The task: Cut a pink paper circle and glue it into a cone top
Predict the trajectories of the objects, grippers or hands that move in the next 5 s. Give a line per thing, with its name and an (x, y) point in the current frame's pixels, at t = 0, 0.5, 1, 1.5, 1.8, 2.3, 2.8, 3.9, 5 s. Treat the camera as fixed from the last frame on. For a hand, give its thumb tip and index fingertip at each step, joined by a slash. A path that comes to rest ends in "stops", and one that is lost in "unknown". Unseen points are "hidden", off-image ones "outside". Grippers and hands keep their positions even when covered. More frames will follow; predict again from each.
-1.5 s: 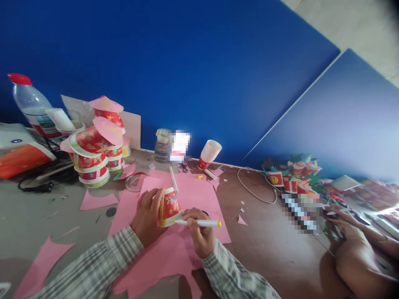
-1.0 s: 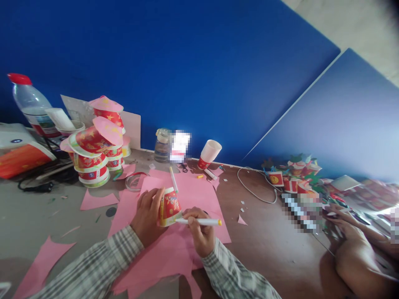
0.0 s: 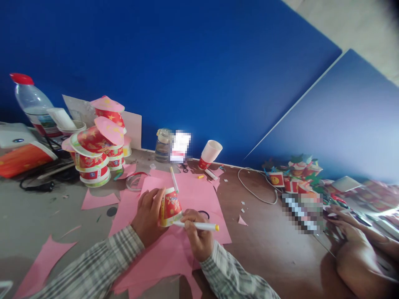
white marker with yellow end: (197, 225) (199, 223) (202, 220) (202, 219) (201, 218) (203, 217) (206, 215) (196, 219) (193, 219)
right hand: (188, 221)/(181, 224) (190, 219)/(183, 222) (194, 216)/(187, 219) (193, 215)/(187, 217) (193, 214)/(187, 216) (196, 212)/(189, 215) (199, 208)/(197, 198) (186, 217)/(188, 203) (185, 211)/(187, 201)

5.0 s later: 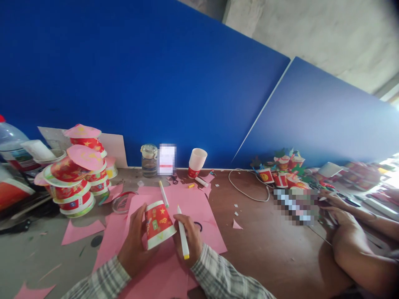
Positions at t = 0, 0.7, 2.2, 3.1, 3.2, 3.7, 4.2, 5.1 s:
white marker with yellow end: (183, 234) (184, 237) (182, 239) (180, 239) (183, 237) (191, 231) (188, 229) (185, 231)
left hand: (163, 240)/(145, 205) (166, 238)/(147, 205) (165, 236)/(147, 204) (167, 240)/(147, 205) (166, 240)/(146, 205) (165, 235)/(148, 204) (167, 239)/(152, 207) (165, 239)/(153, 208)
right hand: (174, 227)/(175, 216) (176, 231)/(174, 221) (178, 234)/(175, 223) (176, 231)/(169, 227) (177, 229)/(172, 226) (182, 228)/(178, 218) (182, 232)/(174, 230) (178, 234)/(172, 235)

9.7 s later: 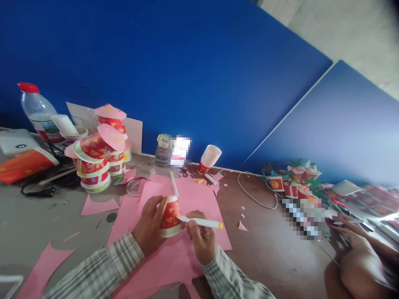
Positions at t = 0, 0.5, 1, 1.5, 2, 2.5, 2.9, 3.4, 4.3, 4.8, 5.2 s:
right hand: (190, 220)/(184, 217) (190, 221)/(184, 217) (188, 223)/(182, 218) (187, 224)/(181, 220) (191, 225)/(185, 222) (188, 227)/(182, 224) (188, 226)/(182, 223) (189, 228)/(182, 224) (188, 228)/(182, 224) (188, 228)/(182, 226) (191, 226)/(186, 226)

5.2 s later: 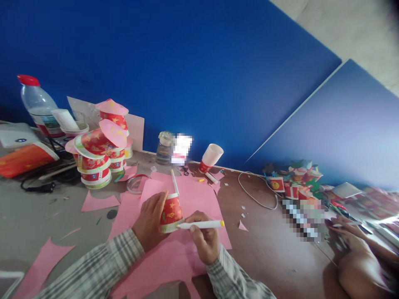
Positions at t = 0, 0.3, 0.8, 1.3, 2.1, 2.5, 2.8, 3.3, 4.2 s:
white marker with yellow end: (201, 225) (198, 226) (201, 226) (202, 223) (202, 221) (201, 224) (213, 214) (203, 212) hidden
right hand: (192, 225)/(187, 225) (189, 226)/(183, 223) (192, 225)/(187, 226) (192, 221)/(188, 220) (194, 219)/(189, 218) (192, 224)/(187, 225) (205, 212)/(199, 205) (197, 210)/(198, 196) unknown

